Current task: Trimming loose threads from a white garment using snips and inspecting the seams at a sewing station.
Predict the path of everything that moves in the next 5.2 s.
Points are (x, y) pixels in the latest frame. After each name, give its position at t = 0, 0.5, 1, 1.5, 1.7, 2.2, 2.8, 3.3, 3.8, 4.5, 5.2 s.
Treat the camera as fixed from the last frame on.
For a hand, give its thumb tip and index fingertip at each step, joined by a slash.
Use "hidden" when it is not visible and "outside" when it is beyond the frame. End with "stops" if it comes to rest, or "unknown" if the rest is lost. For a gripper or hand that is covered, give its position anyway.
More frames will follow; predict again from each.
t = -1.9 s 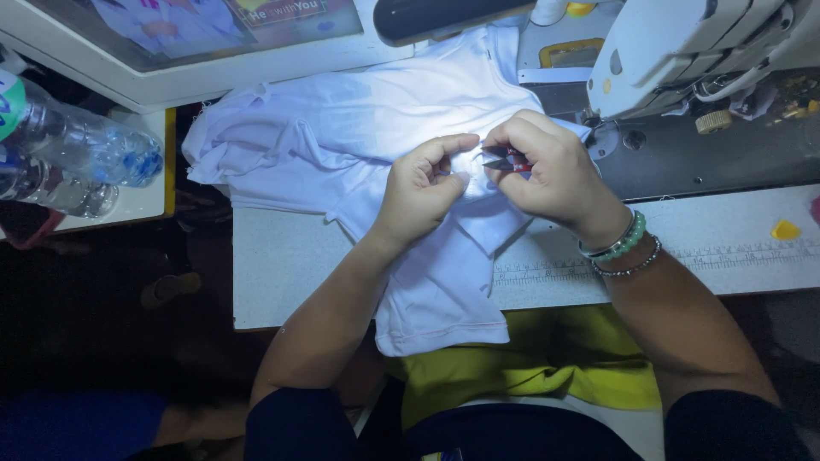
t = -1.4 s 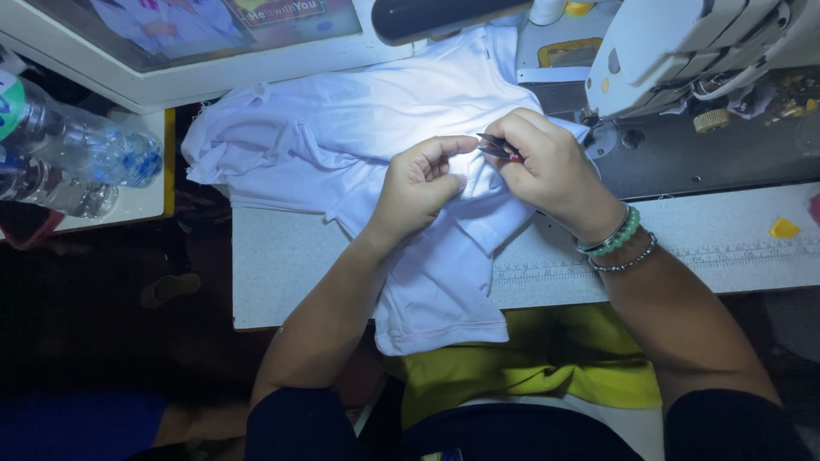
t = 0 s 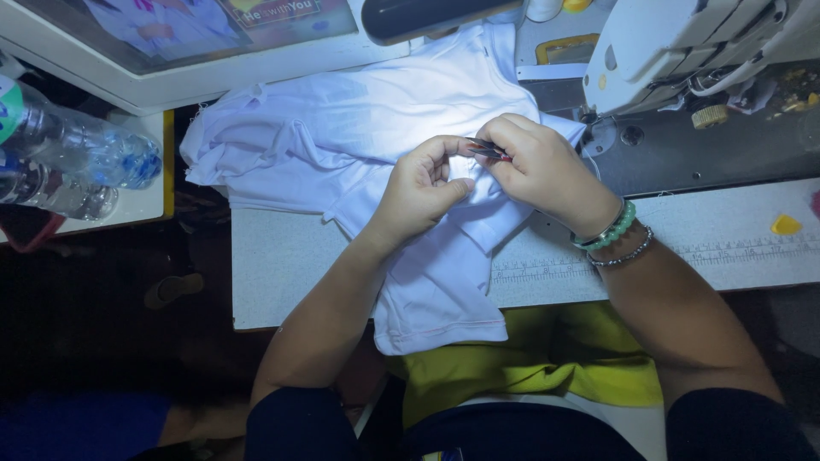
red thread snips: (489, 150) (489, 150) (488, 149) (488, 151) (488, 150) (489, 153) (485, 158) (490, 153) (521, 135) stops
left hand: (466, 184)/(469, 155) (466, 183)/(473, 154) (462, 182)/(472, 153) (458, 181)/(471, 154) (458, 180)/(471, 154) (464, 176)/(475, 154) (464, 177)/(475, 155) (460, 177)/(475, 153) (453, 178)/(456, 125) (459, 182)/(450, 109) (446, 158)/(440, 117)
right hand: (487, 148)/(485, 152) (486, 148)/(485, 156) (485, 146)/(486, 156) (486, 146)/(487, 159) (485, 146)/(487, 157) (484, 150)/(485, 161) (473, 156)/(486, 163) (477, 150)/(483, 158) (500, 139)/(495, 126) (497, 133)/(498, 134) (498, 127)/(499, 124)

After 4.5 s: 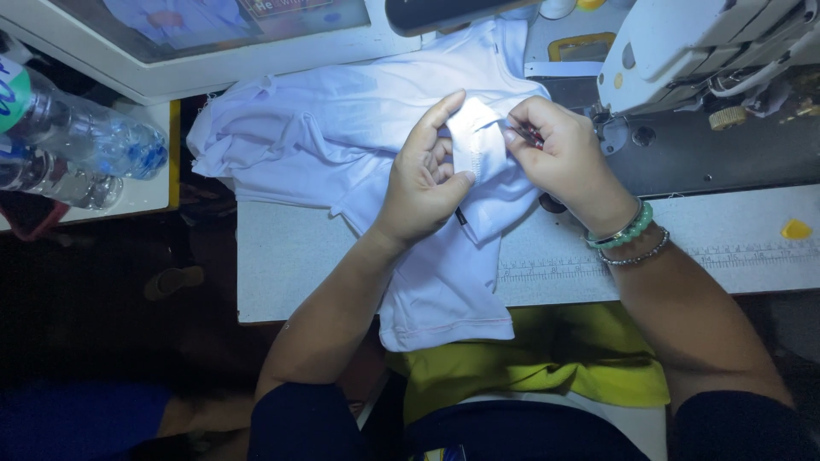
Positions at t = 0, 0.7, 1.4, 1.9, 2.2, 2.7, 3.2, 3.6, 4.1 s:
red thread snips: (528, 133) (535, 133) (536, 135) (518, 143) (514, 139) (526, 133) (469, 195) (483, 200) (548, 118)
left hand: (468, 178)/(462, 104) (456, 154)/(452, 112) (473, 169)/(451, 91) (472, 160)/(467, 117) (467, 166)/(467, 126) (462, 163)/(448, 104) (447, 155)/(447, 98) (449, 152)/(451, 97) (444, 145)/(438, 167)
right hand: (508, 130)/(509, 131) (510, 124)/(512, 120) (518, 138)/(512, 121) (510, 149)/(500, 138) (507, 148)/(496, 132) (523, 129)/(527, 129) (443, 197)/(461, 141) (477, 169)/(460, 138) (519, 129)/(509, 130)

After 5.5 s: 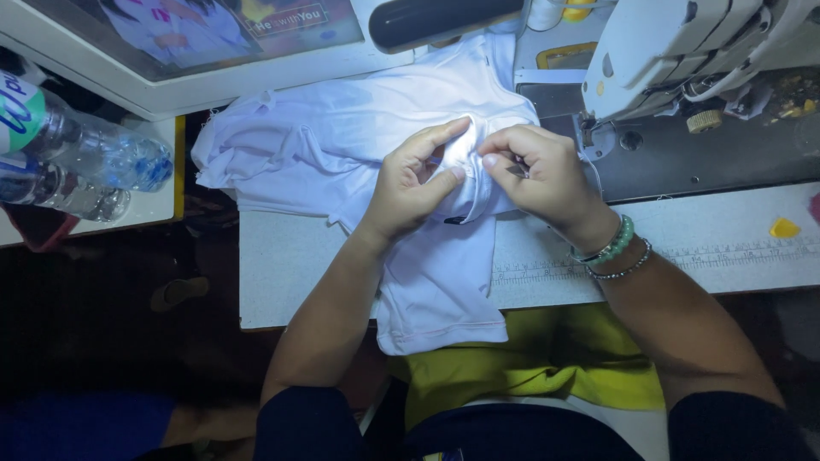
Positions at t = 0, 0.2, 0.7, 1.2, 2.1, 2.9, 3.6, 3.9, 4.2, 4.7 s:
red thread snips: (516, 163) (512, 157) (532, 137) (519, 131) (495, 146) (490, 148) (500, 140) (494, 151) stops
left hand: (462, 172)/(466, 119) (463, 172)/(467, 125) (471, 187)/(486, 151) (468, 183)/(471, 119) (459, 173)/(454, 114) (463, 172)/(464, 113) (462, 170)/(463, 111) (462, 170)/(466, 113) stops
right hand: (484, 152)/(480, 153) (489, 150)/(488, 141) (520, 121)/(509, 116) (501, 138)/(503, 100) (487, 153)/(486, 134) (486, 152)/(485, 135) (496, 141)/(495, 131) (488, 154)/(487, 138) (486, 156)/(484, 140) (489, 151)/(487, 147)

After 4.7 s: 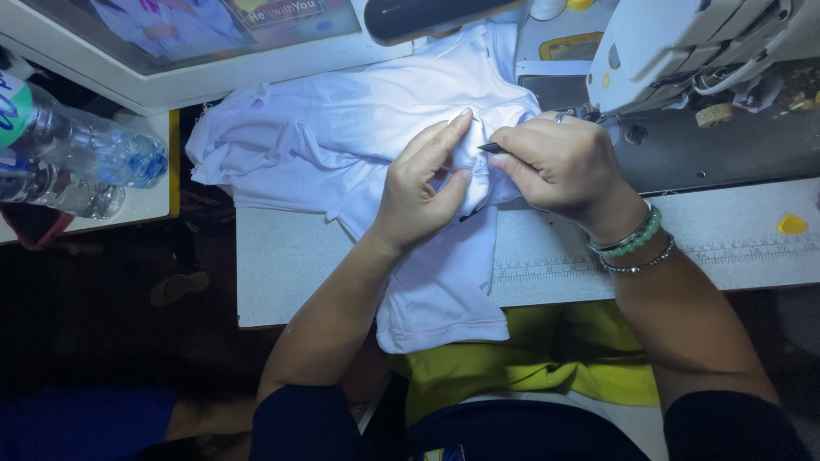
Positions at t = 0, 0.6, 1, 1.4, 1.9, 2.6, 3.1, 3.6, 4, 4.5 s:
white shirt: (378, 166) (416, 161) (394, 219) (394, 219) (384, 234) (397, 224) (398, 234) (398, 263) (440, 300) (475, 254)
red thread snips: (496, 149) (633, 194) (706, 185) (751, 224) stops
left hand: (464, 170)/(469, 111) (393, 109)/(384, 80) (397, 151)/(401, 119) (267, 213)/(253, 182) (309, 249)/(306, 225) (353, 272)/(352, 277) (217, 290)/(239, 293) (241, 211)/(197, 186) (346, 183)/(352, 171) (408, 178)/(397, 148)
right hand: (491, 148)/(489, 143) (631, 209)/(624, 179) (703, 199)/(716, 164) (464, 335)/(454, 300) (533, 330)/(523, 331) (535, 325)/(524, 323) (514, 341)/(511, 305) (539, 298)/(529, 282) (685, 337)/(663, 317) (696, 379)/(660, 380)

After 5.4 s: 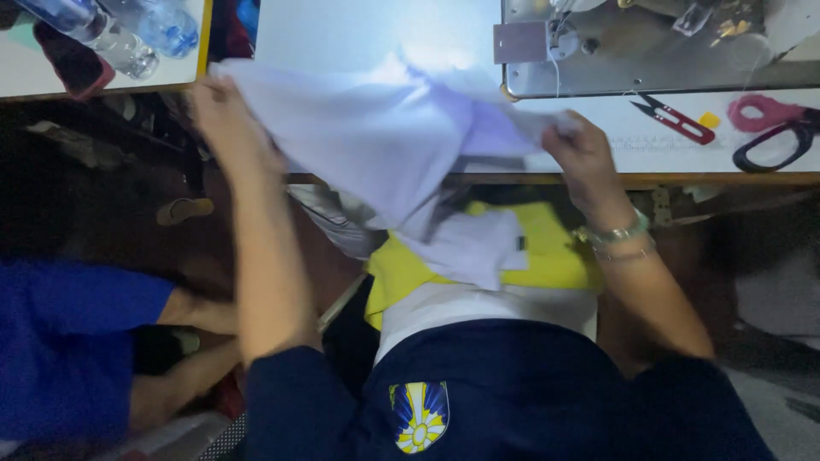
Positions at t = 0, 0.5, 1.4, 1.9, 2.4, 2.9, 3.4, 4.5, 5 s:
white shirt: (404, 147) (439, 108) (458, 143) (450, 166) (450, 169) (450, 181) (449, 178) (223, 195) (434, 127)
left hand: (233, 78)/(234, 78) outside (450, 64)/(446, 61) (466, 111)/(448, 115) (474, 92)/(489, 75) (500, 119)/(514, 108) (480, 106)/(473, 100) (167, 124)/(152, 116) outside
right hand: (541, 134)/(539, 142) (705, 242)/(667, 253) (531, 91)/(544, 63) (521, 117)/(541, 97) (524, 111)/(525, 109) (530, 118)/(531, 122) (525, 149)/(543, 146) (430, 251)/(448, 248) (539, 208)/(538, 196)

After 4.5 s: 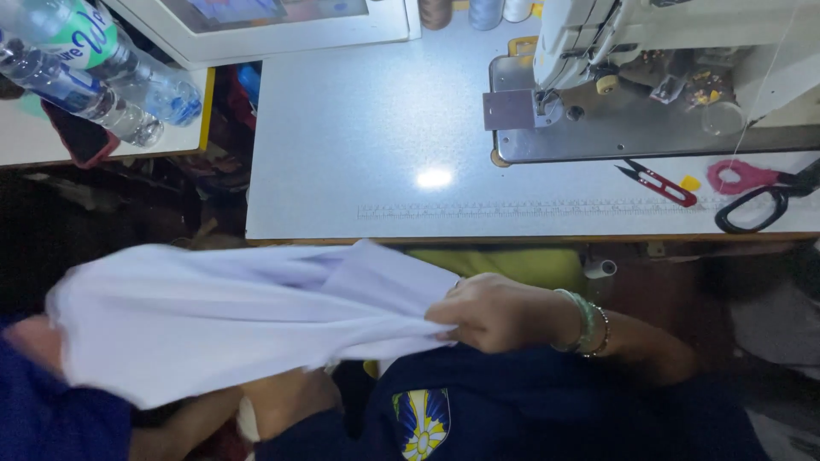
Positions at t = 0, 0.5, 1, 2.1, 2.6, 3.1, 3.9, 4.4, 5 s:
white shirt: (243, 318) (439, 206) (479, 195) (476, 199) (461, 198) stops
left hand: (187, 240)/(171, 229) (386, 65)/(389, 54) (494, 98)/(499, 71) (522, 149)/(526, 142) (506, 143)/(512, 146) (508, 144)/(503, 146) (503, 149)/(501, 149) (502, 145)/(501, 146) (512, 147)/(495, 102)
right hand: (442, 337)/(459, 331) (545, 277)/(543, 263) (568, 172)/(571, 166) (544, 151)/(541, 139) (530, 165)/(524, 155) (525, 189)/(515, 173) (545, 202)/(544, 188) (540, 151)/(541, 158) (533, 170)/(511, 154)

